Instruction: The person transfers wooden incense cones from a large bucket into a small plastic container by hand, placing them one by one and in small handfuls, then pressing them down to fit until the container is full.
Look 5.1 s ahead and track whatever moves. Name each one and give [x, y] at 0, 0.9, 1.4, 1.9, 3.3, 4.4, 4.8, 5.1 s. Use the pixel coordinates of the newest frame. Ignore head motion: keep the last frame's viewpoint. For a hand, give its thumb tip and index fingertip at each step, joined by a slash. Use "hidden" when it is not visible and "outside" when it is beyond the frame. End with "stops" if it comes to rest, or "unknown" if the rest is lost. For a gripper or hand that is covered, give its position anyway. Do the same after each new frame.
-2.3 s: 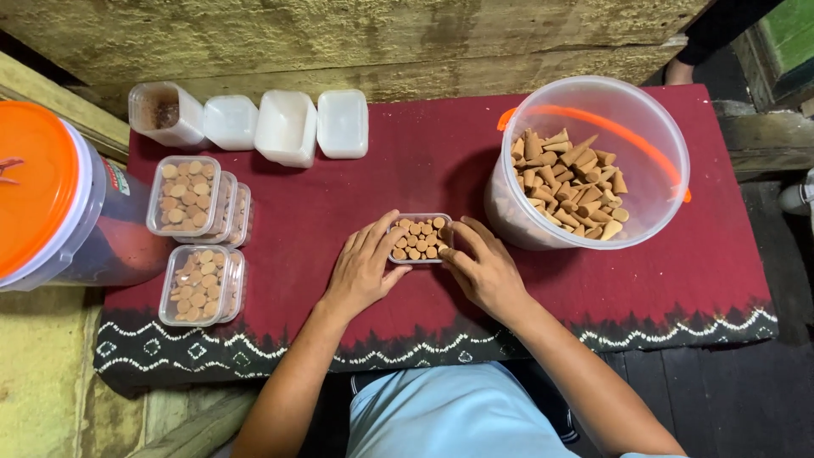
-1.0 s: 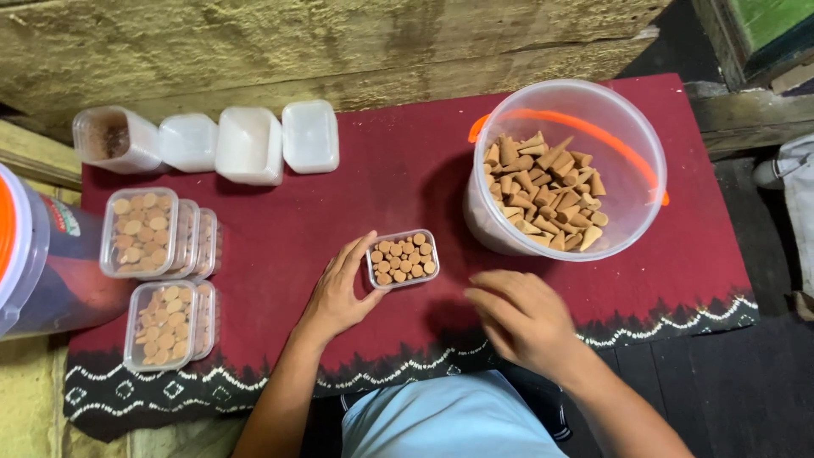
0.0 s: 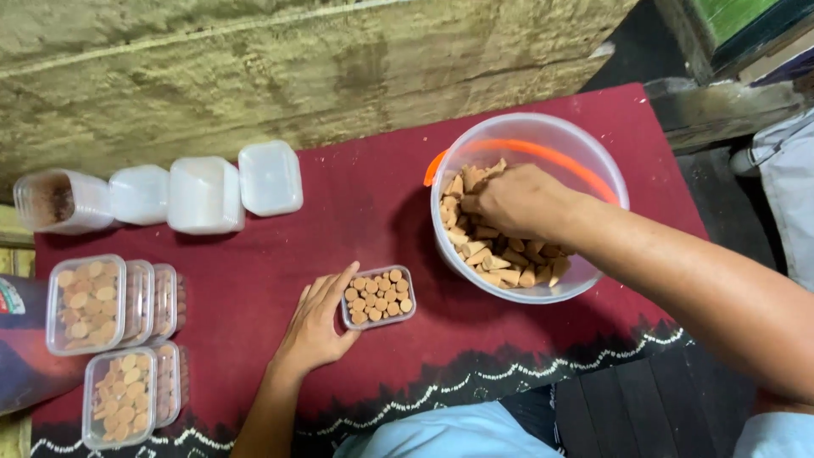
small clear plastic container of incense cones: [378, 296] [371, 300] [371, 300] [370, 300] [355, 292] [353, 257] stops
left hand: [354, 331]/[355, 265] [355, 331]/[342, 273] [354, 332]/[345, 273] [354, 334]/[346, 272] [334, 327]/[300, 263] [353, 272]/[333, 224] [339, 256]/[342, 230] [337, 256]/[341, 230]
right hand: [489, 208]/[484, 199] [483, 214]/[481, 193] [380, 304]/[379, 298] [376, 289]/[370, 276] [377, 302]/[382, 242] [362, 275]/[359, 211] [359, 273]/[359, 210] [356, 270]/[357, 212]

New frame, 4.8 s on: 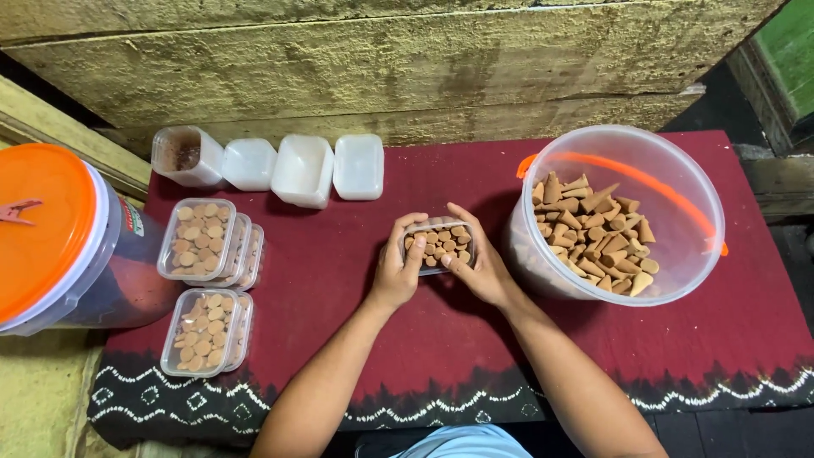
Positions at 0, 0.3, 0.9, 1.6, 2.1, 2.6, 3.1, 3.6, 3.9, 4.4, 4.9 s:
small clear plastic container of incense cones: [438, 246] [437, 246] [444, 251] [448, 253] [435, 252] [426, 255] [424, 258] [439, 263] [439, 265] [440, 267] [445, 267]
left hand: [425, 238]/[430, 216] [422, 239]/[428, 217] [428, 245]/[434, 223] [435, 250]/[441, 226] [417, 237]/[425, 224] [421, 245]/[418, 229] [416, 246]/[416, 233] [433, 248]/[428, 245] [439, 258]/[433, 241] stops
right hand: [437, 259]/[447, 201] [435, 257]/[445, 203] [465, 229]/[451, 211] [438, 247]/[452, 215] [441, 256]/[458, 203] [438, 262]/[430, 241] [443, 260]/[433, 239] [625, 227]/[607, 212] [578, 196]/[591, 197] [580, 196]/[581, 187] [476, 305]/[472, 292]

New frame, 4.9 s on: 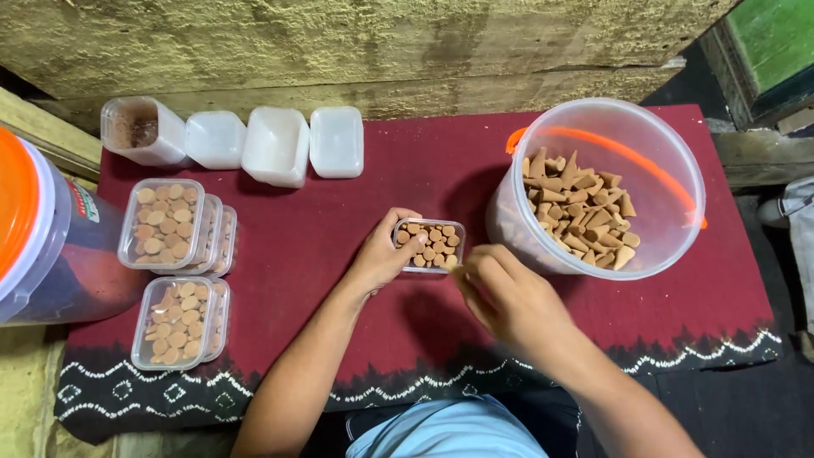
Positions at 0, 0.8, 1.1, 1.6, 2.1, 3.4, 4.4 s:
small clear plastic container of incense cones: [429, 246] [429, 249] [431, 253] [423, 246] [418, 263] stops
tan incense cone: [458, 271] [427, 232] [438, 231] hidden hidden hidden hidden
left hand: [424, 242]/[419, 219] [420, 246]/[422, 222] [426, 249]/[426, 225] [423, 248]/[416, 226] [394, 242]/[394, 227] [411, 249]/[416, 241] [338, 232]/[348, 224]
right hand: [464, 284]/[459, 271] [434, 239]/[428, 231] [441, 232]/[443, 223] [427, 228]/[429, 221] [436, 237]/[427, 222] [441, 248]/[430, 229] [445, 240]/[438, 219]

